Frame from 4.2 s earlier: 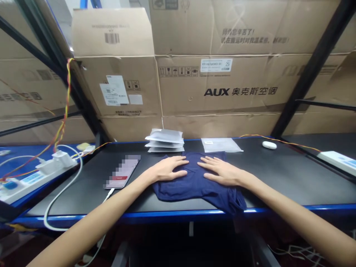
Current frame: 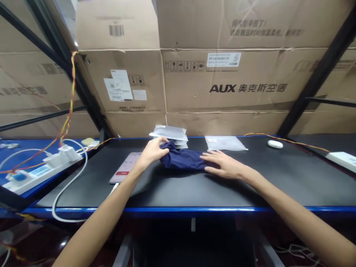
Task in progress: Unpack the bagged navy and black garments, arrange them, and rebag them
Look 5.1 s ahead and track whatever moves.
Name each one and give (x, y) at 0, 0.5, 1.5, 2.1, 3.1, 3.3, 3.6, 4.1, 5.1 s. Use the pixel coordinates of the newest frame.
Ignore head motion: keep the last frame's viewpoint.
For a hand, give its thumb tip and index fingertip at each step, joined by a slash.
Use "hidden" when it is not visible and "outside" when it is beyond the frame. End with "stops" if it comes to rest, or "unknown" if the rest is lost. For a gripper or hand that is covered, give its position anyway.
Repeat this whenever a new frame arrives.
navy garment: (188, 159) (201, 163) (195, 161) (204, 160) (212, 168) (213, 168) (216, 169) (217, 169) (201, 170)
frosted zip bag: (225, 143) (225, 143) (225, 143) (225, 143) (225, 143) (225, 143) (221, 145) (203, 151) (206, 152)
left hand: (167, 150)/(169, 144) (195, 162)/(199, 154) (178, 157)/(175, 156) (216, 184)/(219, 168) (195, 162)/(200, 153) (203, 158)/(210, 150) (204, 162)/(210, 154) (194, 164)/(193, 162) (190, 162)/(199, 160)
right hand: (206, 171)/(199, 159) (210, 166)/(203, 158) (212, 165)/(205, 158) (226, 167)/(220, 159) (218, 180)/(209, 163) (220, 180)/(210, 162) (223, 184)/(214, 164) (228, 179)/(215, 165) (212, 178)/(199, 169)

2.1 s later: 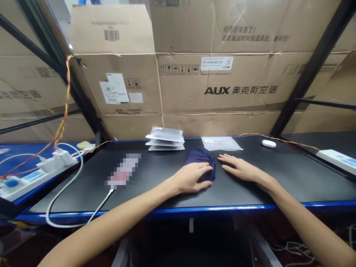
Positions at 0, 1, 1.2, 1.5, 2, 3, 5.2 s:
navy garment: (200, 161) (208, 169) (209, 168) (212, 170) (214, 169) (197, 171) hidden
frosted zip bag: (221, 144) (221, 144) (221, 144) (216, 146) (199, 152) stops
left hand: (212, 184)/(215, 169) (192, 163)/(197, 154) (199, 159)/(207, 151) (200, 163)/(207, 155) (191, 165)/(190, 163) (187, 164)/(195, 161) (185, 166)/(188, 166)
right hand: (222, 167)/(216, 159) (214, 180)/(205, 164) (216, 180)/(206, 163) (219, 184)/(210, 165) (224, 179)/(211, 166) (208, 178)/(195, 170) (199, 162)/(198, 164)

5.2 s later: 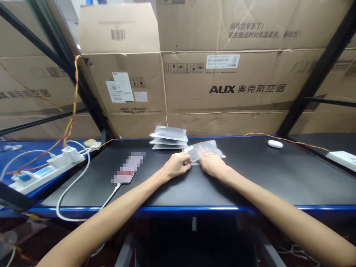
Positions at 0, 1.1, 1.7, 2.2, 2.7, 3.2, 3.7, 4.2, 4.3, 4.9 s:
frosted zip bag: (204, 152) (202, 153) (197, 152) (202, 154) (203, 157) (172, 128) (169, 129) stops
left hand: (188, 164)/(191, 165) (202, 166)/(202, 163) (214, 164)/(212, 165) (180, 164)/(182, 164) (192, 162)/(200, 155) (169, 133)/(172, 127) (181, 146)/(182, 141) (191, 169)/(190, 156) stops
right hand: (202, 161)/(201, 163) (221, 159)/(216, 160) (221, 162)/(219, 164) unknown

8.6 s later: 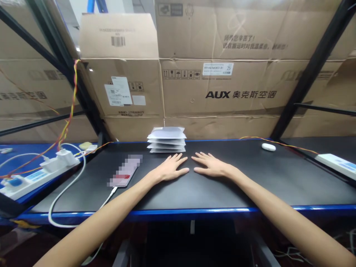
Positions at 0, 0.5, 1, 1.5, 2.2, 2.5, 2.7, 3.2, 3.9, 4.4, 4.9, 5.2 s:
frosted zip bag: (167, 133) (167, 133) (167, 133) (167, 133) (170, 131) (187, 152) (197, 164) (196, 163) (198, 161) (202, 159) (196, 159) (197, 159)

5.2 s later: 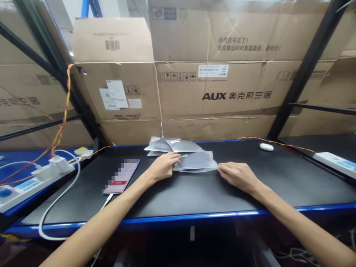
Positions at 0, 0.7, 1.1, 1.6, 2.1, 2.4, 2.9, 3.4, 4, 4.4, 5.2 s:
navy garment: hidden hidden (201, 167) (203, 190) (204, 191) (203, 185) (200, 183) (207, 177) (208, 173) (201, 176) (197, 176)
frosted zip bag: (195, 162) (197, 162) (196, 163) (199, 162) (211, 157) (213, 149) (211, 147) (214, 148) stops
left hand: (171, 166)/(181, 166) (197, 172)/(202, 166) (196, 171)/(198, 170) (185, 192)/(199, 195) (186, 195)/(201, 197) (187, 191)/(199, 190) (185, 195)/(198, 180) (211, 195)/(204, 184) (201, 172)/(205, 168) (176, 176)/(180, 173) (183, 171)/(182, 169)
right hand: (221, 169)/(221, 173) (219, 172)/(215, 174) (219, 170)/(218, 173) (223, 168)/(222, 169) (214, 171)/(211, 165) (213, 159)/(211, 154) (216, 156)/(212, 154) (217, 160)/(212, 162) (218, 180)/(213, 169) (225, 178)/(218, 167) (218, 184)/(211, 175)

